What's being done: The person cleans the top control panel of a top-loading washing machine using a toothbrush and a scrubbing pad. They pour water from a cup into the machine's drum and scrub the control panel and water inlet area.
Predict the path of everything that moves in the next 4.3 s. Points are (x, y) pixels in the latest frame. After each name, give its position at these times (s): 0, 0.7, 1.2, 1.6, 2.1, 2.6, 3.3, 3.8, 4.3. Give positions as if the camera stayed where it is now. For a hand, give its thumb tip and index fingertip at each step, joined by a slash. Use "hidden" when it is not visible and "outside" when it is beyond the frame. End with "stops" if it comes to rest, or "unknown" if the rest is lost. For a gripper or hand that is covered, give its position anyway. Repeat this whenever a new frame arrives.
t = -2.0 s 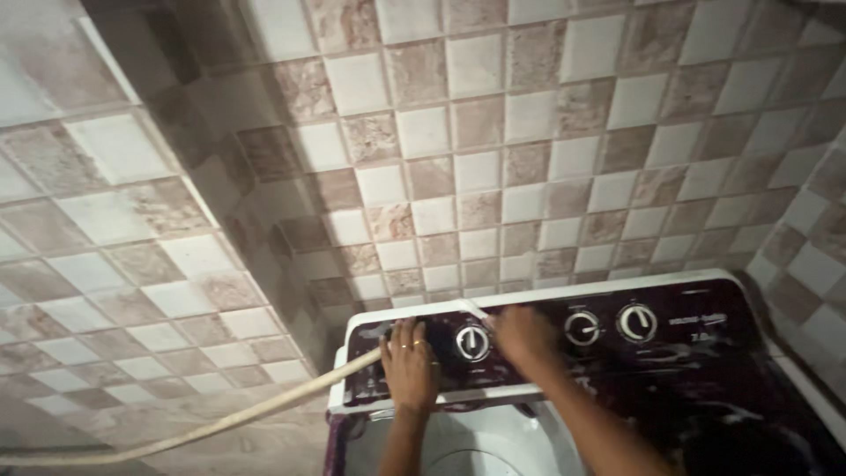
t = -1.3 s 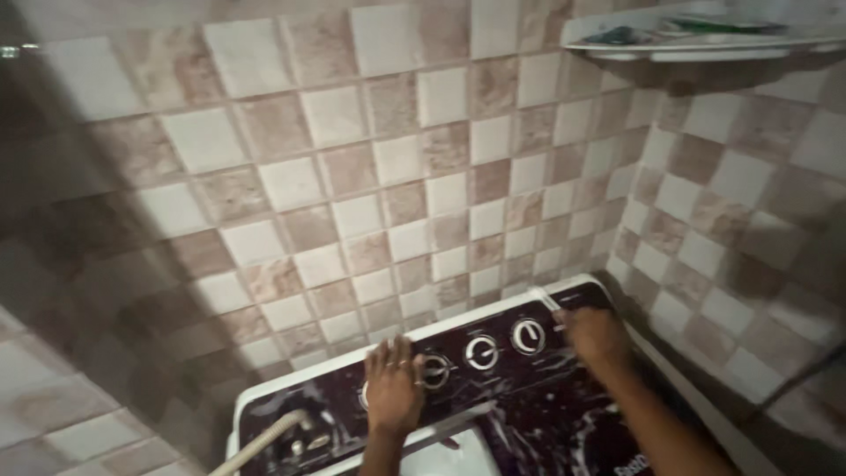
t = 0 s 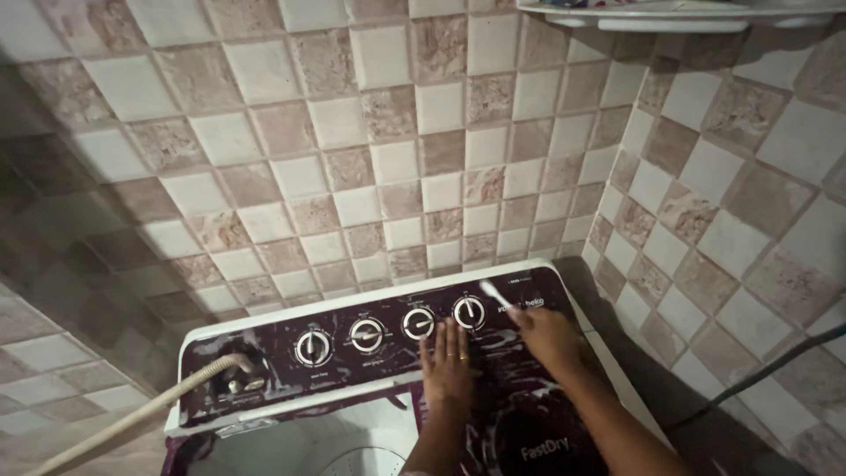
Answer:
white and green toothbrush: (508, 305) (521, 331) (501, 351) (502, 326) (474, 330) (486, 342) (546, 353) (565, 362) (618, 385)
left hand: (480, 367)/(462, 322) (497, 394)/(476, 349) (497, 411)/(482, 361) (495, 415)/(482, 367) (493, 424)/(482, 374) (488, 425)/(477, 377) (478, 427)/(470, 380) (481, 417)/(451, 380) (482, 424)/(462, 388)
right hand: (509, 312)/(523, 326) (532, 333)/(554, 349) (508, 350)/(522, 374) (508, 337)/(517, 357) (487, 336)/(504, 351) (492, 347)/(506, 352) (543, 359)/(563, 374) (569, 367)/(583, 380) (616, 394)/(633, 402)

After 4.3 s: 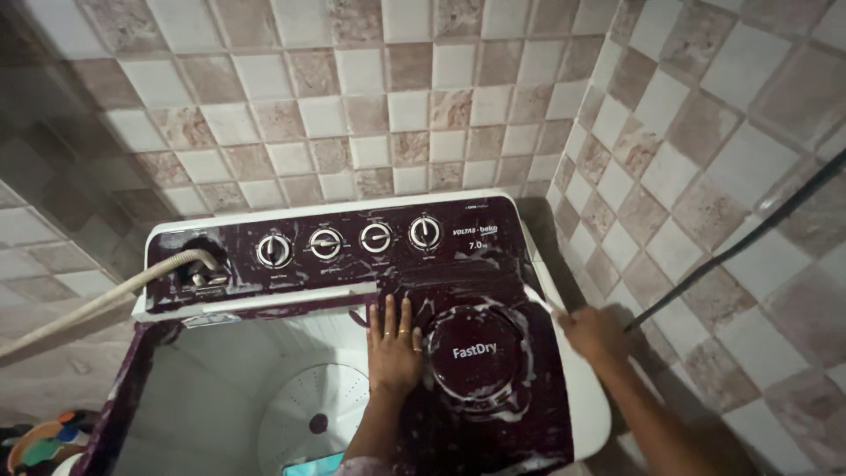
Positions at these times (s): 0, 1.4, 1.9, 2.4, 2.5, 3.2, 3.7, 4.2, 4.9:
white and green toothbrush: (549, 308) (456, 298) (437, 329) (475, 304) (496, 310) (540, 386) (508, 444) (587, 420) (606, 407)
left hand: (417, 330)/(404, 300) (407, 341)/(389, 306) (403, 344)/(391, 307) (434, 345)/(430, 318) (433, 342)/(431, 317) (441, 345)/(434, 316) (440, 386)/(422, 350) (452, 390)/(430, 350) (573, 440)/(560, 384)
right hand: (544, 315)/(560, 325) (460, 292)/(479, 285) (437, 322)/(450, 305) (485, 299)/(505, 297) (503, 308)/(530, 318) (543, 395)/(567, 409) (517, 457)/(541, 466) (598, 441)/(610, 449) (611, 415)/(626, 440)

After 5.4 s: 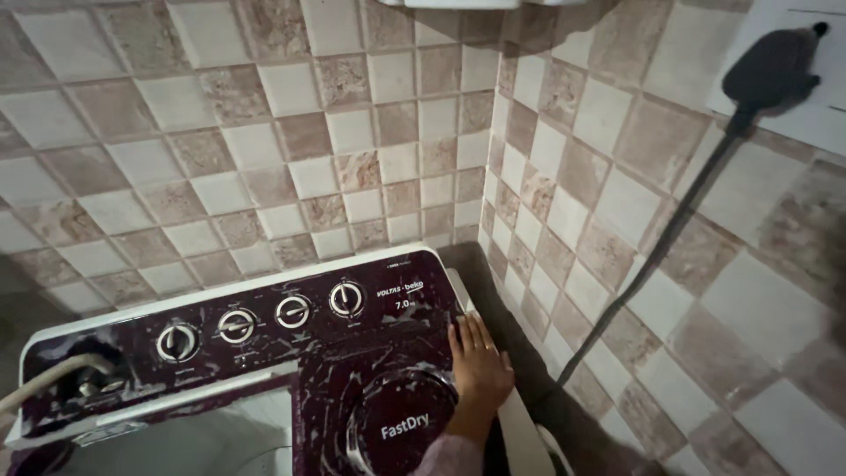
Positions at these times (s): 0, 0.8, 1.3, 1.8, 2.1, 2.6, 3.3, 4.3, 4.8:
white and green toothbrush: (558, 454) outside outside (299, 454) (309, 435) (315, 431) (322, 426) outside outside
scrubbing pad with turquoise handle: outside outside outside outside (490, 398) (466, 271) (490, 286) (486, 388) (470, 351)
left hand: (504, 353)/(476, 318) outside outside (304, 468)/(283, 461) (311, 441)/(291, 423) unknown
right hand: (563, 415)/(576, 429) outside outside outside/(500, 439) (468, 389)/(489, 349) (462, 248)/(458, 249) (471, 265)/(472, 260) (481, 366)/(489, 347) (463, 330)/(471, 315)

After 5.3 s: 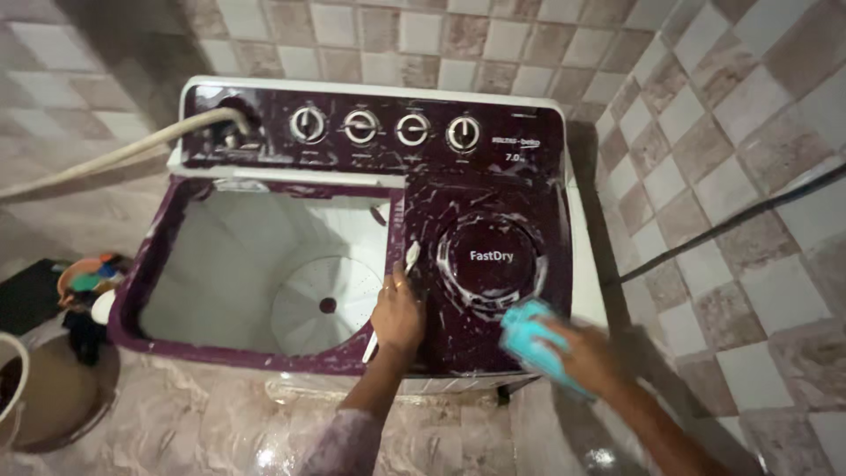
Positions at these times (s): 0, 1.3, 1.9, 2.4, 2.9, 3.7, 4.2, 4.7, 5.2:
white and green toothbrush: (395, 294) (145, 385) outside outside (13, 447) outside outside outside outside
scrubbing pad with turquoise handle: (542, 346) (344, 378) (77, 338) (73, 374) (36, 393) outside outside outside outside
left hand: (422, 291)/(396, 265) (161, 368)/(171, 358) outside outside/(12, 416) (16, 409)/(32, 401) outside outside outside outside
right hand: (541, 346)/(539, 324) (320, 380)/(299, 357) (65, 318)/(73, 314) (121, 338)/(104, 355) (35, 412)/(45, 385) (106, 453)/(111, 437) outside outside outside

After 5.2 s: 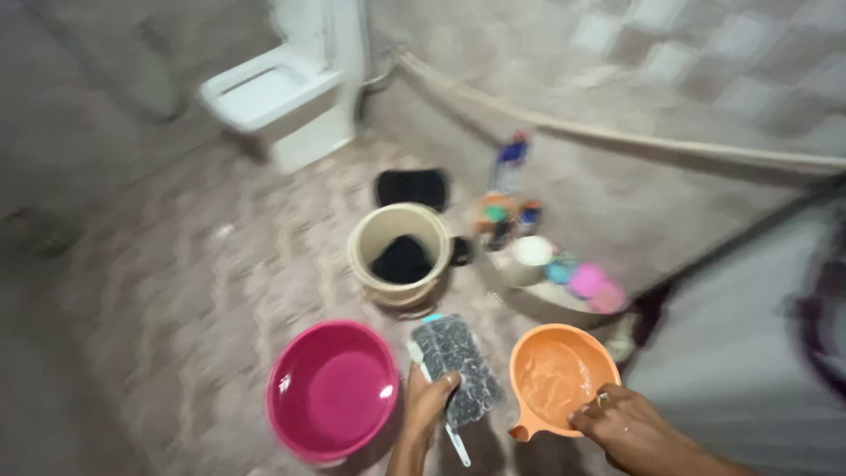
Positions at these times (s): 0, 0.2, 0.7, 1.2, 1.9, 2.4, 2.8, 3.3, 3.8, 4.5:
white and green toothbrush: (439, 407) (561, 377) outside hidden hidden hidden hidden hidden hidden hidden
scrubbing pad with turquoise handle: (455, 368) (599, 346) outside outside outside (802, 311) (798, 314) (654, 216) (339, 332) (247, 446)
orange plastic mug: (563, 379) (748, 403) outside outside outside outside outside outside (439, 318) (347, 360)
left hand: (456, 378)/(452, 355) (596, 346)/(592, 330) outside outside (843, 353)/(830, 341) (782, 300)/(782, 299) (794, 315)/(783, 300) (633, 227)/(622, 218) (338, 341)/(331, 326) (223, 468)/(224, 448)
right hand: (600, 434)/(571, 419) outside/(740, 456) outside outside outside outside outside outside (455, 348)/(459, 319) (347, 379)/(331, 378)

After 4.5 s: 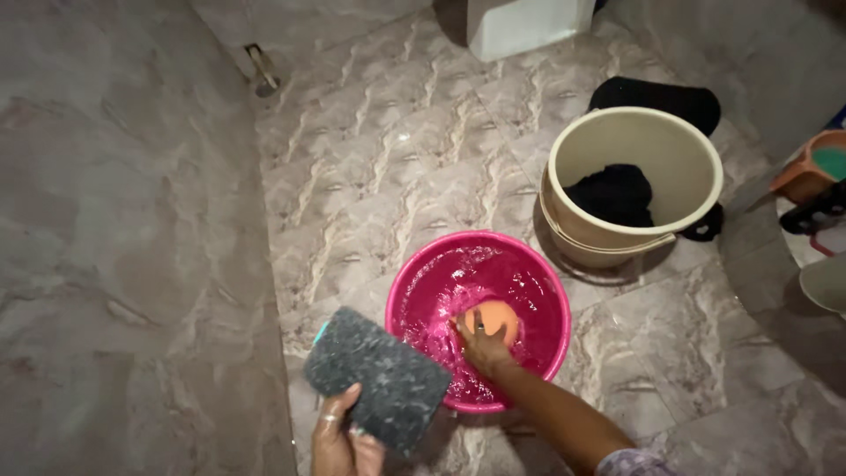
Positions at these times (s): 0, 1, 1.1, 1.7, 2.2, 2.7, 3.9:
scrubbing pad with turquoise handle: (377, 378) outside hidden hidden hidden outside outside
orange plastic mug: (490, 325) outside outside hidden hidden hidden hidden
left hand: (350, 391)/(356, 367) outside unknown

